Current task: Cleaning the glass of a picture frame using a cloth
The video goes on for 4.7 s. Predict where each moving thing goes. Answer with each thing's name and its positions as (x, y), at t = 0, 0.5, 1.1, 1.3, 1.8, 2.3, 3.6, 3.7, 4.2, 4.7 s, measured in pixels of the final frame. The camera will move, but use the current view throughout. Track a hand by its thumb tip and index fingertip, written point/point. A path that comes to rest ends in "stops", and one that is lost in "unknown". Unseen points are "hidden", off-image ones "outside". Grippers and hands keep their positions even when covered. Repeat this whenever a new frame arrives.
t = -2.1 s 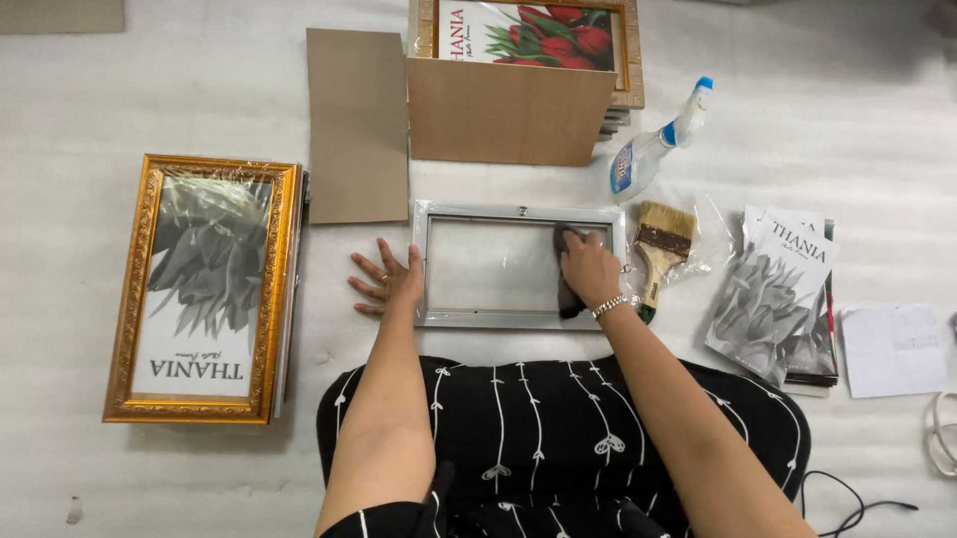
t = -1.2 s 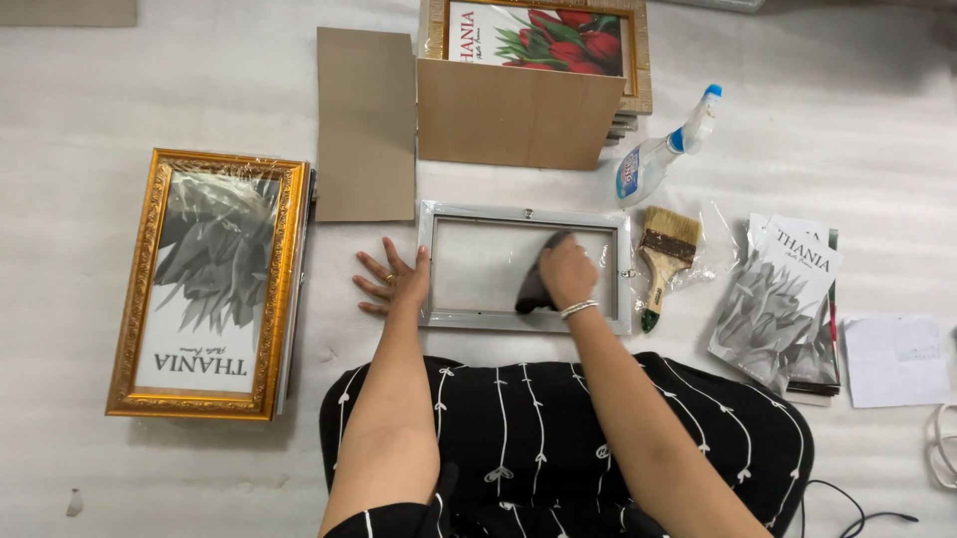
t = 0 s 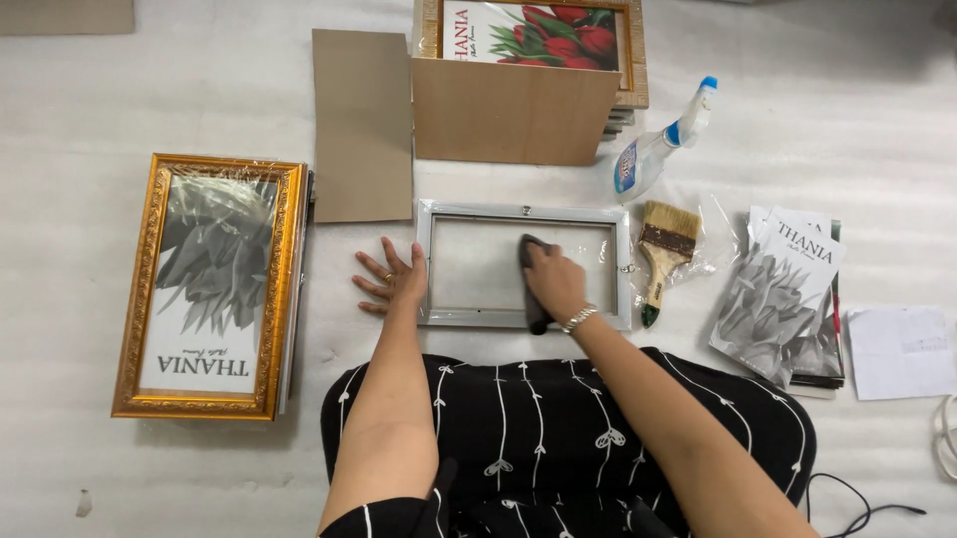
dark cleaning cloth: (534, 279) (457, 269) (610, 286) (564, 287) (454, 274) (604, 286) (475, 286) (451, 288) (545, 287) (587, 289)
right hand: (530, 271)/(534, 248) (462, 263)/(444, 242) (618, 284)/(597, 276) (564, 292)/(548, 277) (463, 277)/(441, 275) (612, 279)/(589, 284) (475, 287)/(458, 294) (458, 287)/(442, 294) (546, 290)/(527, 296) (593, 290)/(577, 299)

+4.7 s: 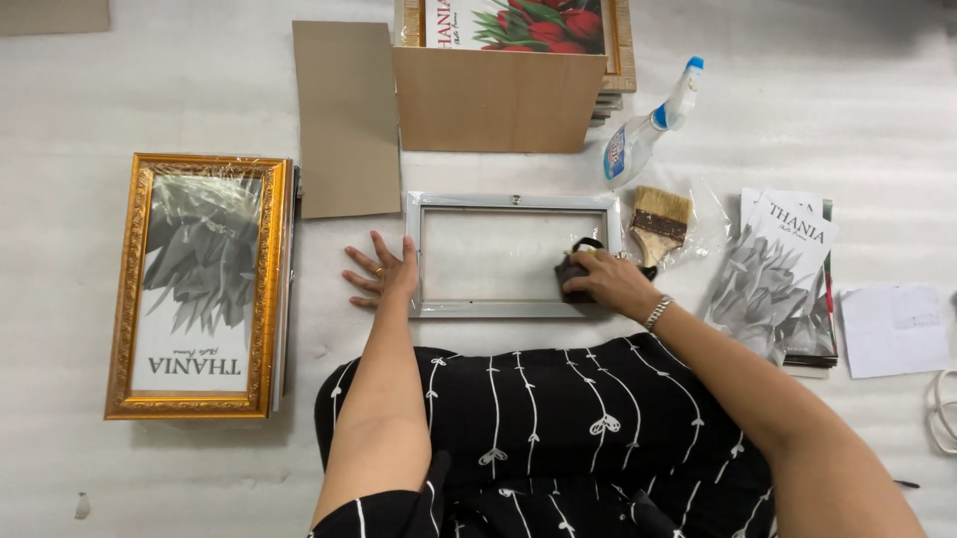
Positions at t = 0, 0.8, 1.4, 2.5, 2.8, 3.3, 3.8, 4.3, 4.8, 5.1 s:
dark cleaning cloth: (580, 275) (494, 271) (534, 248) (578, 244) (480, 242) (454, 257) (586, 263) (529, 263) (435, 262) (498, 267)
right hand: (587, 276)/(571, 285) (489, 283)/(477, 277) (541, 252)/(519, 250) (576, 243)/(559, 231) (477, 244)/(460, 233) (442, 231)/(446, 211) (588, 234)/(597, 225) (538, 228)/(548, 228) (429, 230)/(431, 212) (497, 240)/(503, 219)

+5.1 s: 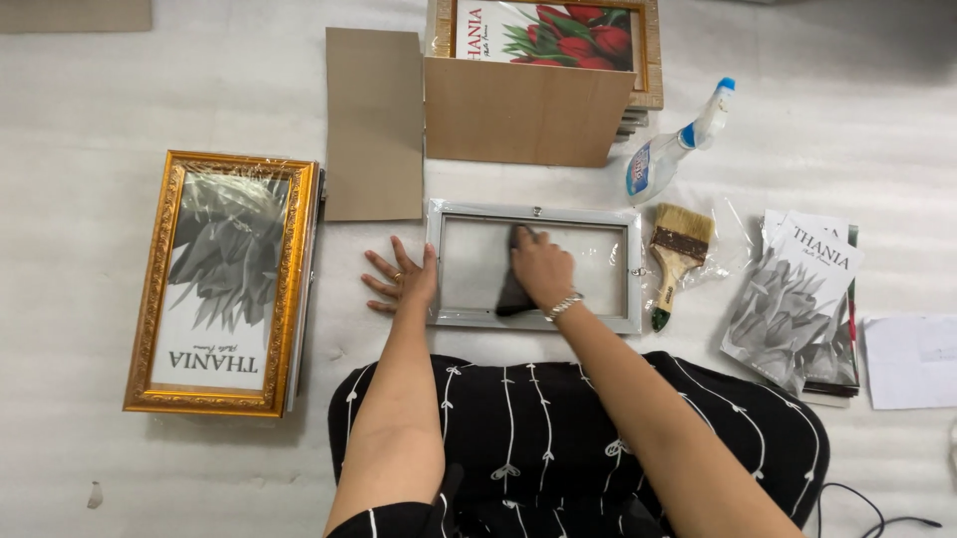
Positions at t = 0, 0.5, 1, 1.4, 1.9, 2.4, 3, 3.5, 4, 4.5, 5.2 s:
dark cleaning cloth: (516, 278) (562, 282) (452, 279) (587, 290) (527, 282) (530, 284) (582, 283) (474, 277) (623, 287) (492, 280) (575, 289)
right hand: (516, 251)/(523, 230) (568, 255)/(592, 243) (449, 272)/(451, 240) (589, 273)/(576, 260) (523, 272)/(511, 261) (527, 274)/(509, 271) (577, 272)/(562, 276) (476, 271)/(461, 279) (631, 287)/(613, 291) (490, 278)/(479, 285) (577, 300)/(569, 303)

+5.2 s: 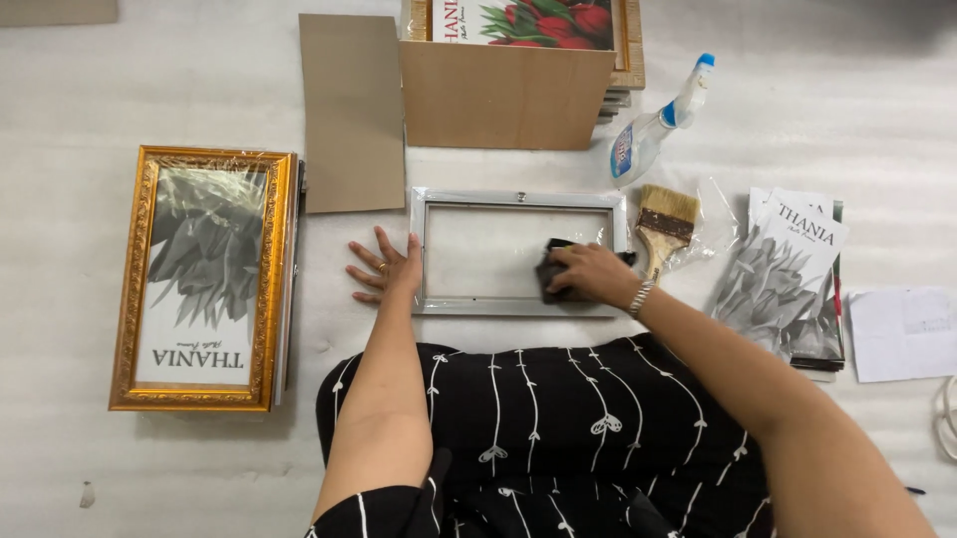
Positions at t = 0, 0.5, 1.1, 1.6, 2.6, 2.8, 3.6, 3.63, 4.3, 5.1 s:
dark cleaning cloth: (561, 273) (593, 272) (443, 269) (616, 275) (517, 243) (597, 247) (450, 241) (451, 242) (463, 285) (494, 262)
left hand: (410, 235)/(374, 232) (412, 234)/(376, 232) (412, 234)/(375, 231) (410, 236)/(374, 233) (410, 238)/(373, 235) (409, 237)/(373, 234) (412, 235)/(375, 232) (411, 235)/(375, 232) (416, 240)/(401, 242) (435, 268)/(426, 259)
right hand: (563, 284)/(555, 288) (597, 272)/(584, 279) (443, 274)/(437, 282) (618, 273)/(610, 282) (521, 243)/(501, 253) (603, 244)/(583, 249) (447, 221)/(434, 210) (446, 223)/(433, 211) (466, 288)/(447, 286) (491, 256)/(472, 242)

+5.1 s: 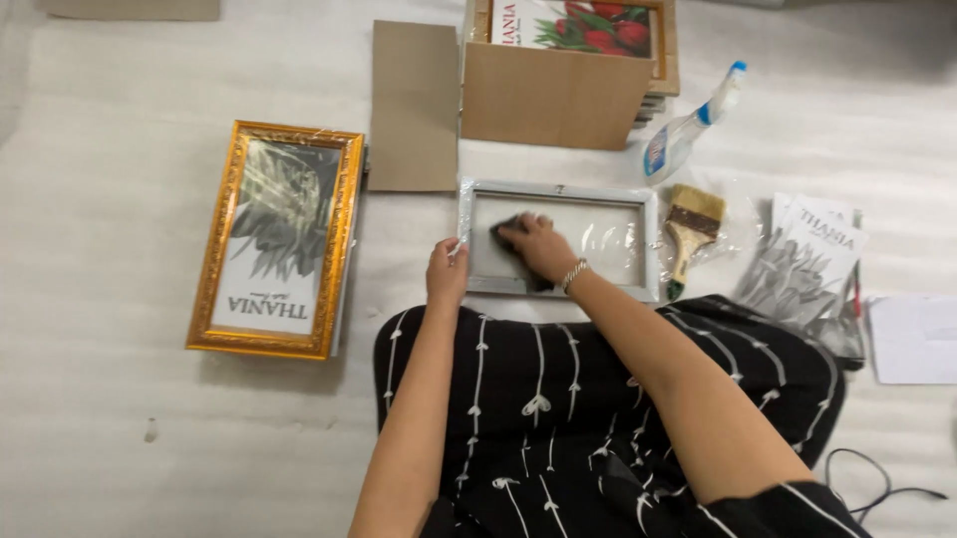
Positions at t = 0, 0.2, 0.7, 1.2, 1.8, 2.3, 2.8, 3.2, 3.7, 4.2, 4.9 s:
dark cleaning cloth: (519, 250) (528, 282) (538, 248) (563, 250) (594, 290) (598, 258) (610, 252) (612, 295) (587, 251) (594, 276) (597, 258)
left hand: (466, 248)/(457, 242) (450, 247)/(446, 241) (460, 267)/(446, 254) stops
right hand: (517, 244)/(500, 230) (528, 282)/(512, 270) (533, 231)/(520, 221) (558, 231)/(544, 224) (593, 281)/(576, 274) (599, 246)/(587, 237) (614, 228)/(599, 225) (622, 273)/(618, 265) (618, 221)/(625, 223) (602, 260)/(626, 240) (616, 239)/(626, 249)

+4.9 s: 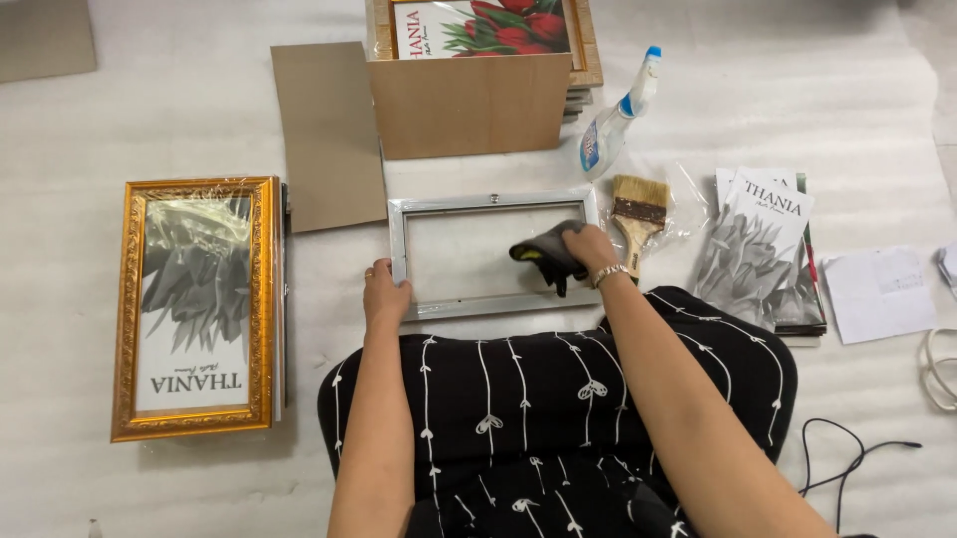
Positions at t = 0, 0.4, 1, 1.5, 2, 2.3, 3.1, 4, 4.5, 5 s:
dark cleaning cloth: (549, 256) (555, 291) (554, 251) (560, 276) (527, 277) (525, 242) (472, 264) (452, 295) (432, 242) (451, 295)
right hand: (564, 234)/(577, 241) (572, 271)/(585, 277) (560, 229)/(575, 219) (562, 257)/(548, 236) (524, 292)/(503, 257) (526, 235)/(516, 213) (463, 252)/(447, 235) (446, 287)/(430, 288) (427, 224)/(418, 213) (449, 287)/(431, 287)

